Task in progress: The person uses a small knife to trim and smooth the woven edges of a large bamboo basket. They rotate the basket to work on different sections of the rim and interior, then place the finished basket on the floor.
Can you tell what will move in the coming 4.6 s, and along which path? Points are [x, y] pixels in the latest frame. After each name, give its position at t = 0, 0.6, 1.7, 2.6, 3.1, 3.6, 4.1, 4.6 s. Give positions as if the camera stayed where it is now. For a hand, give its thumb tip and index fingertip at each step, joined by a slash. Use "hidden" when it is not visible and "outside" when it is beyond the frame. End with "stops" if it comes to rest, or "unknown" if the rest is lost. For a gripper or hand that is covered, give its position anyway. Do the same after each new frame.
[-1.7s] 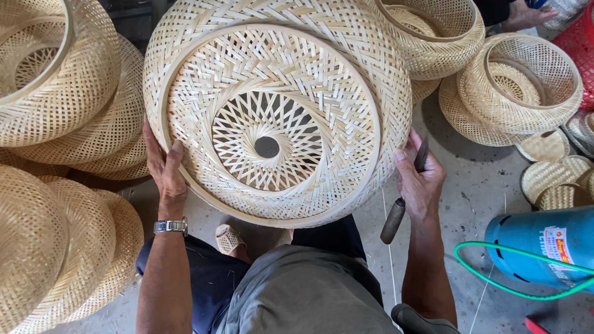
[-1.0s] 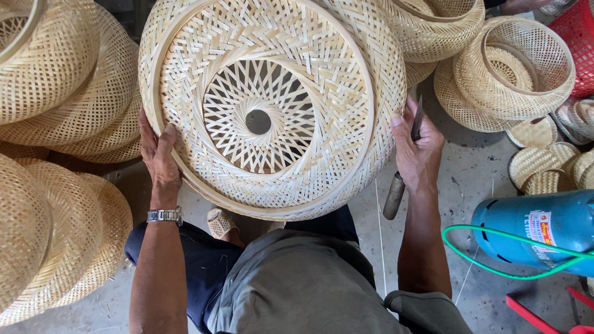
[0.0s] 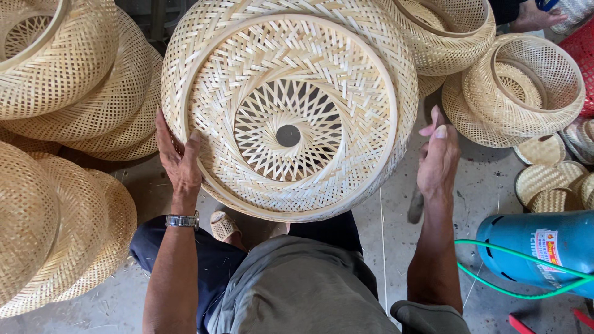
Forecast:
small wooden-handled knife: [421, 182] [407, 132] [400, 135] [416, 184] [431, 167] [401, 132] [368, 163] [435, 175]
left hand: [197, 137]/[159, 109] [206, 140]/[158, 108] [212, 142]/[160, 108] [194, 147]/[159, 117] [194, 148]/[159, 120] [206, 147]/[159, 117] [211, 148]/[159, 115] [203, 148]/[159, 119]
right hand: [444, 130]/[426, 129] [354, 104]/[372, 55] [350, 95]/[351, 65] [420, 125]/[404, 139] [431, 134]/[437, 112] [340, 106]/[351, 51] [305, 150]/[288, 128] [442, 123]/[442, 101]

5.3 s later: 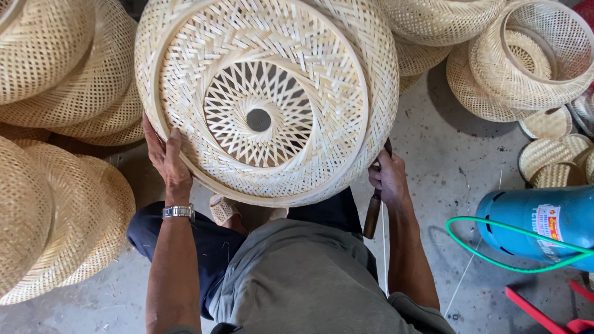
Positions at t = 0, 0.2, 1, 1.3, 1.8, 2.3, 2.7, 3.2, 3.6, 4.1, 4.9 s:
small wooden-handled knife: [378, 191] [379, 186] [381, 179] [410, 163] [413, 163] [406, 159] [413, 160] [407, 160] [372, 193] [422, 164] [406, 171]
left hand: [175, 136]/[146, 108] [174, 135]/[149, 111] [182, 129]/[154, 109] [183, 128]/[151, 107] [187, 125]/[148, 107] [189, 124]/[148, 106] [190, 123]/[148, 107] [192, 122]/[149, 107] [191, 123]/[148, 107] [188, 125]/[151, 105] [186, 129]/[149, 107]
right hand: [377, 146]/[373, 158] [384, 141]/[375, 149] [400, 127]/[379, 142] [376, 140]/[383, 112] [348, 143]/[347, 109] [353, 139]/[342, 120] [353, 141]/[343, 119] [348, 140]/[338, 115] [310, 198]/[294, 186] [379, 126]/[375, 99] [348, 154]/[346, 117]

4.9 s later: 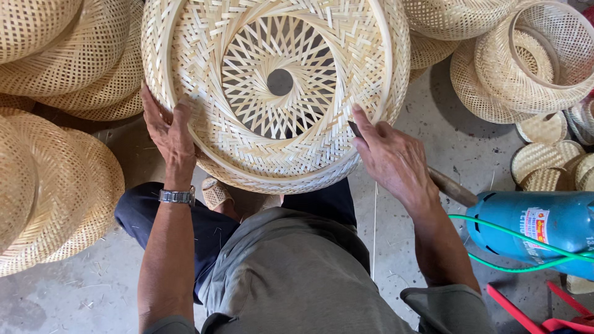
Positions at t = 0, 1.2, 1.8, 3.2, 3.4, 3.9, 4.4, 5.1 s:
large round woven bamboo basket: [276, 67] [288, 60] [298, 53] [304, 57] [304, 57] [299, 56] [299, 54] [299, 61]
small wooden-handled knife: [416, 165] [373, 171] [344, 167] [324, 131] [331, 124] [320, 127] [323, 133] [383, 117]
left hand: [183, 108]/[144, 81] [190, 91]/[142, 67] [207, 94]/[146, 65] [233, 118]/[152, 85] [233, 120]/[154, 85] [231, 117]/[151, 86] [230, 117]/[150, 86] [221, 124]/[151, 92]
right hand: [355, 145]/[357, 105] [313, 167]/[300, 136] [285, 167]/[265, 137] [266, 114]/[249, 72] [270, 99]/[257, 69] [267, 116]/[250, 66] [260, 118]/[242, 88] [339, 67]/[350, 23]

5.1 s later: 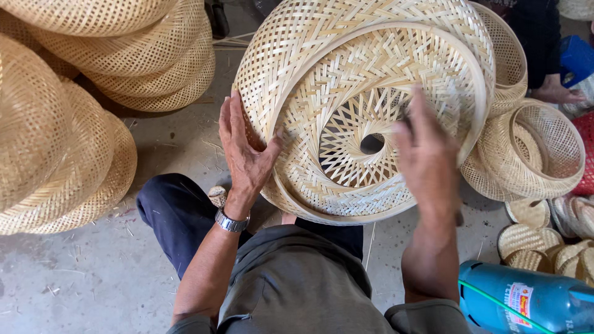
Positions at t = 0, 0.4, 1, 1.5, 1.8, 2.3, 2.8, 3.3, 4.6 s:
large round woven bamboo basket: [365, 104] [367, 107] [366, 105] [367, 105] [369, 104] [367, 105] [368, 106] [366, 107] [346, 110]
small wooden-handled knife: [432, 167] [395, 150] [398, 153] [402, 146] [389, 168] [384, 156] [384, 158] [361, 199] [434, 219]
left hand: [278, 137]/[233, 94] [282, 139]/[235, 93] [284, 136]/[235, 94] [278, 136]/[233, 95] [277, 137]/[234, 95] [278, 137]/[235, 95] [276, 138]/[234, 95] [261, 136]/[225, 96] [243, 139]/[217, 105]
right hand: [401, 118]/[425, 89] [341, 127]/[353, 78] [336, 117]/[338, 84] [373, 96]/[379, 69] [325, 146]/[325, 108] [328, 132]/[336, 88] [324, 122]/[320, 96] [302, 208]/[277, 178] [468, 168]/[450, 165]

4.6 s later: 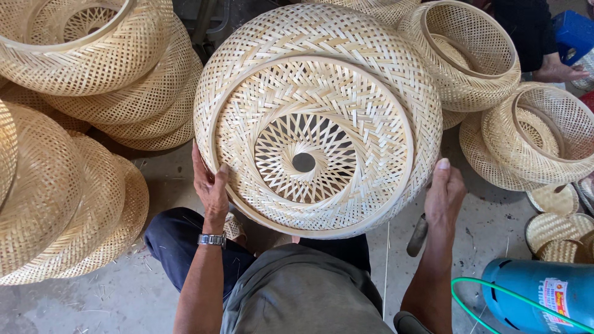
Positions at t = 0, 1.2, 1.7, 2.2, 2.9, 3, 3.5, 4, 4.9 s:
large round woven bamboo basket: [317, 123] [312, 123] [330, 121] [332, 123] [321, 114] [319, 114] [317, 117] [328, 118] [328, 117]
small wooden-handled knife: [426, 216] [434, 189] [439, 192] [439, 192] [445, 169] [441, 169] [437, 170] [415, 165] [409, 182]
left hand: [225, 168]/[196, 140] [201, 155]/[198, 136] [216, 150]/[204, 131] [220, 156]/[203, 133] [227, 157]/[200, 135] [228, 157]/[201, 135] [236, 157]/[210, 136] [243, 136]/[212, 111] [244, 138]/[215, 112]
right hand: [449, 160]/[435, 159] [439, 125]/[431, 153] [454, 128]/[434, 145] [458, 136]/[438, 152] [459, 101]/[448, 130] [451, 100]/[441, 127] [410, 139]/[409, 116] [349, 201]/[330, 190] [343, 198]/[321, 191]

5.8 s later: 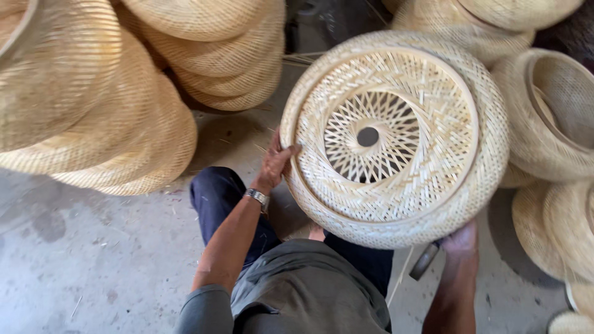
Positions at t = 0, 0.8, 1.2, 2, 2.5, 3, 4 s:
large round woven bamboo basket: [394, 139] [331, 149] [344, 152] [342, 138] [336, 135] [365, 123] [415, 126]
small wooden-handled knife: [434, 248] [383, 203] [354, 182] [350, 184] [449, 264] [444, 250] [532, 260]
left hand: [300, 148]/[290, 122] [275, 187]/[296, 188] [251, 183]/[252, 183] [275, 161]/[226, 130] [260, 139]/[226, 102] [253, 135]/[229, 100] [267, 139]/[242, 108]
right hand: [468, 200]/[448, 189] [380, 167]/[377, 166] [349, 151]/[356, 150] [327, 164]/[327, 120] [463, 214]/[460, 206] [483, 231]/[457, 215] [552, 261]/[543, 209]

